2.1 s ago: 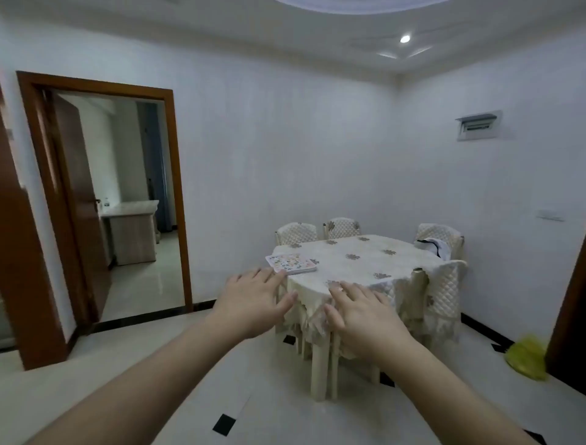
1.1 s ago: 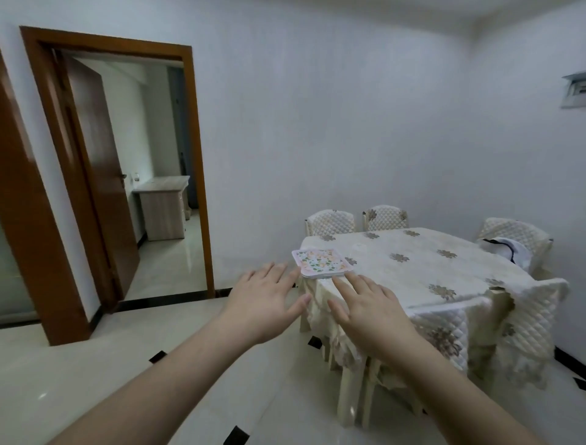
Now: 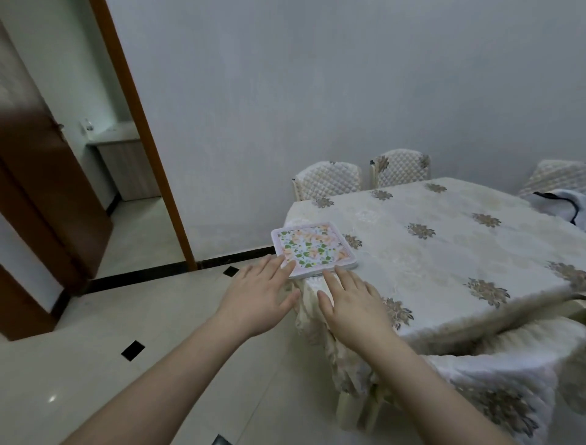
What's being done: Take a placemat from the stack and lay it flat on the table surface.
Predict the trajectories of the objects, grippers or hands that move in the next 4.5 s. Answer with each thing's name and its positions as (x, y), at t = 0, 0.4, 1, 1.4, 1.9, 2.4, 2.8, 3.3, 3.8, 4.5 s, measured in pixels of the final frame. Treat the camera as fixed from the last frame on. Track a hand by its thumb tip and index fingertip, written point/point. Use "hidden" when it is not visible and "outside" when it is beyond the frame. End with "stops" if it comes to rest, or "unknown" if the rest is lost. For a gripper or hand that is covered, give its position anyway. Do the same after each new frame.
white placemat with peach flowers, green leaves and lettered border: (313, 248) (313, 248) (313, 248) (313, 248) (313, 248) (313, 248) (313, 248) (306, 241) (311, 242) (334, 281)
left hand: (297, 286)/(292, 252) (271, 250)/(271, 230) (286, 230)/(290, 217) (301, 226)/(307, 218) (296, 240)/(307, 240) (293, 240)/(305, 240) (296, 239)/(307, 233) (295, 226)/(305, 219) (300, 224)/(309, 221) (325, 252)/(339, 243)
right hand: (320, 288)/(325, 263) (287, 254)/(294, 239) (303, 236)/(310, 225) (309, 237)/(317, 230) (300, 256)/(314, 249) (300, 254)/(317, 251) (301, 256)/(327, 262) (311, 257)/(328, 255) (318, 260)/(331, 257) (344, 313)/(366, 311)

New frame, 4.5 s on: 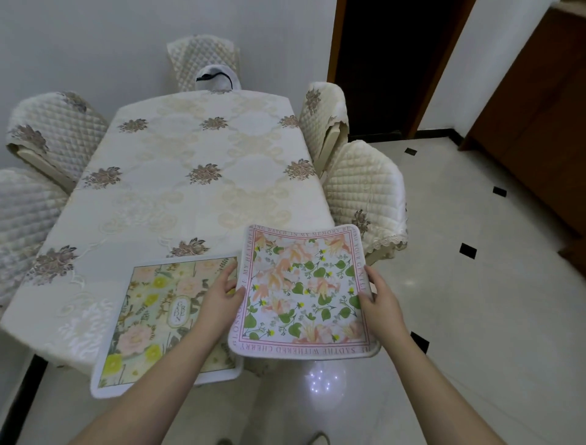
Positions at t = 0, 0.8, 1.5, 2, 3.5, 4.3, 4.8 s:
white placemat with peach flowers, green leaves and lettered border: (303, 290) (301, 246) (286, 226) (286, 224) (279, 210) stops
left hand: (247, 287)/(236, 259) (251, 248)/(246, 233) (241, 228)/(239, 218) (239, 232)/(239, 224) (262, 203)/(257, 193) (255, 209)/(245, 195) (266, 191)/(262, 184)
right hand: (363, 290)/(365, 265) (348, 242)/(349, 224) (329, 223)/(329, 212) (328, 220)/(328, 210) (294, 194)/(290, 182) (299, 200)/(304, 187) (280, 192)/(280, 180)

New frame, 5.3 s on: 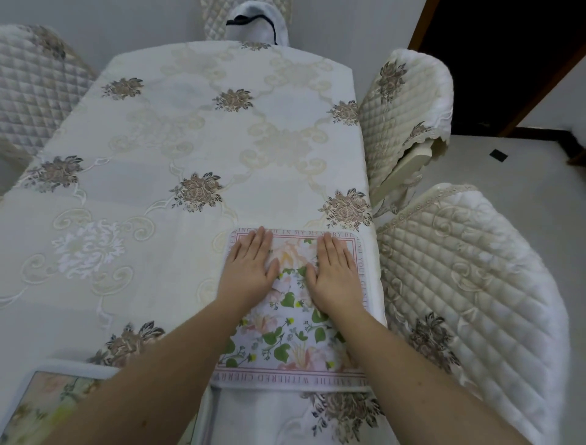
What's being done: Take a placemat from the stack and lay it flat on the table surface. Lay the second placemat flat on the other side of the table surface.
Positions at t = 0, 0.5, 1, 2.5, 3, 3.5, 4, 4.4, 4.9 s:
green placemat with yellow and pink flowers: (69, 399) (69, 399) (69, 399) (69, 399) (69, 399) (69, 399) (69, 399) outside outside
left hand: (274, 259)/(267, 231) (273, 304)/(267, 271) (283, 362)/(279, 314) (170, 390)/(165, 339) outside outside outside outside outside
right hand: (311, 262)/(323, 236) (312, 295)/(320, 268) (311, 348)/(320, 314) outside/(279, 395) outside outside outside outside outside

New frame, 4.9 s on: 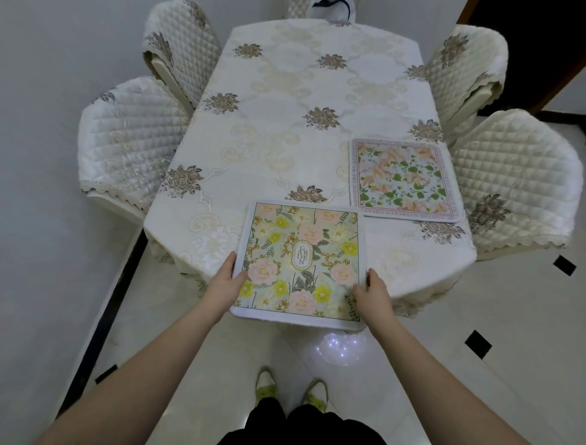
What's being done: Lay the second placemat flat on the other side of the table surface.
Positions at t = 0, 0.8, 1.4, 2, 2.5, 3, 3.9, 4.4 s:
green placemat with yellow and pink flowers: (301, 260) (301, 259) (299, 260) (226, 257) (137, 255) (152, 218) (166, 163) (188, 159)
left hand: (246, 270)/(242, 253) (245, 259)/(238, 246) (235, 255)/(232, 246) (138, 256)/(137, 247) (37, 254)/(30, 246) (69, 205)/(68, 198) (113, 127)/(115, 119) (158, 112)/(161, 111)
right hand: (358, 287)/(357, 283) (363, 266)/(366, 259) (358, 256)/(357, 252) (288, 251)/(288, 241) (194, 252)/(194, 241) (202, 213)/(200, 204) (197, 176)/(200, 170) (205, 179)/(207, 173)

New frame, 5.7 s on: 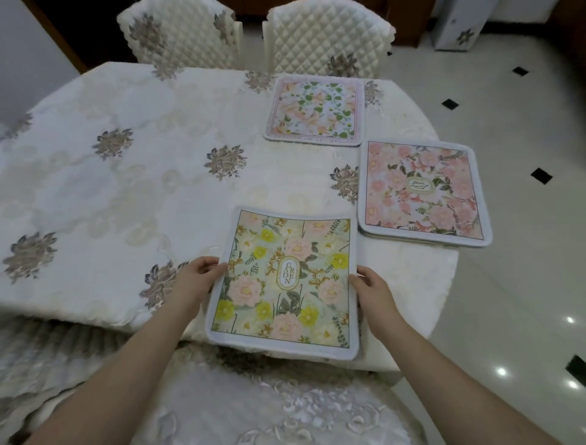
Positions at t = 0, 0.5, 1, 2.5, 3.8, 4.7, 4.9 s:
left hand: (226, 264)/(222, 265) (224, 261)/(219, 259) (228, 263)/(221, 261) (259, 236)/(252, 211) (242, 272)/(238, 246) (236, 307)/(241, 275) (236, 301)/(237, 270)
right hand: (351, 273)/(347, 268) (349, 278)/(353, 262) (352, 279)/(355, 265) (322, 242)/(336, 219) (325, 282)/(335, 257) (329, 307)/(335, 279) (335, 308)/(341, 284)

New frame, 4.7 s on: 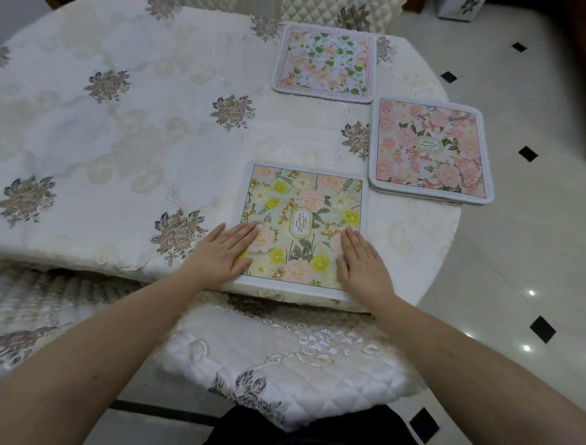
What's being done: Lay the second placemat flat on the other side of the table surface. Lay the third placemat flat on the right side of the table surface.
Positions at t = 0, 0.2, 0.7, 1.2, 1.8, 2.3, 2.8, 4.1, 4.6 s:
left hand: (251, 255)/(255, 226) (251, 249)/(250, 221) (355, 245)/(350, 218) (502, 289)/(496, 253) (567, 267)/(550, 230) (523, 198)/(505, 168) (505, 159)/(481, 140) (464, 165)/(435, 172) (446, 165)/(417, 170)
right hand: (341, 255)/(347, 231) (348, 257)/(353, 236) (414, 278)/(425, 252) (538, 307)/(547, 280) outside (561, 204)/(565, 178) (533, 154)/(527, 131) (453, 125)/(432, 113) (435, 120)/(413, 113)

